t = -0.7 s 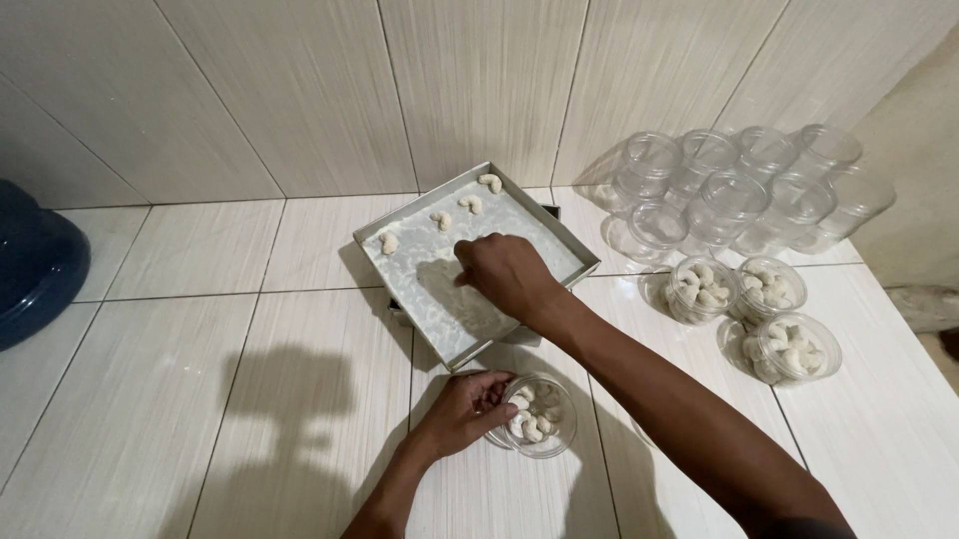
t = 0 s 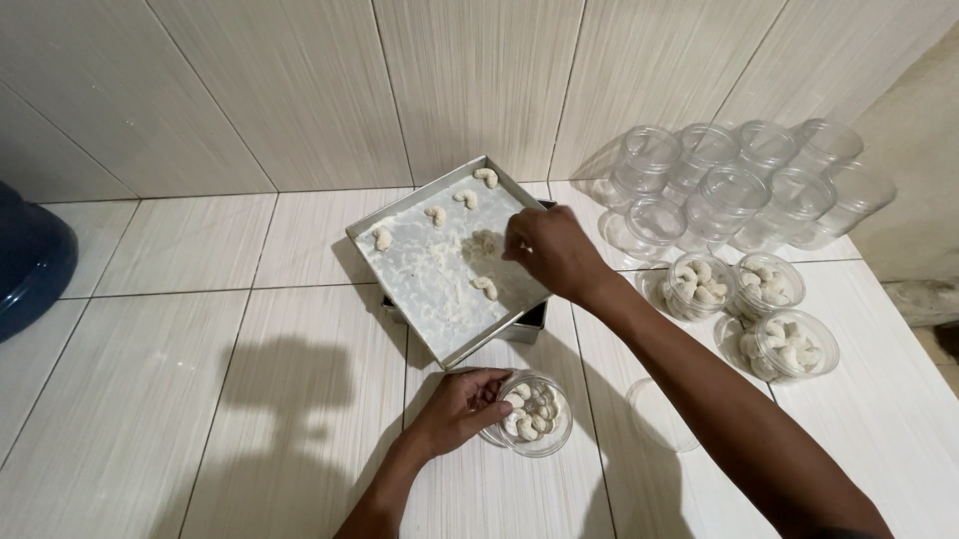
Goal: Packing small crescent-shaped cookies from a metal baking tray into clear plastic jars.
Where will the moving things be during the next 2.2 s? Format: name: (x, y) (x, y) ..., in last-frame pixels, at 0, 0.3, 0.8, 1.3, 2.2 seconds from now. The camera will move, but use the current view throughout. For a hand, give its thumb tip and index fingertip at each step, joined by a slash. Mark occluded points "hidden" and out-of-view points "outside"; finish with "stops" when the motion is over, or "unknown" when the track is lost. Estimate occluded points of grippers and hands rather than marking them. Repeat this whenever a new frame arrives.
right hand: (506, 249)/(512, 254) (523, 230)/(537, 247) (538, 236)/(519, 216) (482, 240)/(495, 227) (486, 242)/(487, 201)

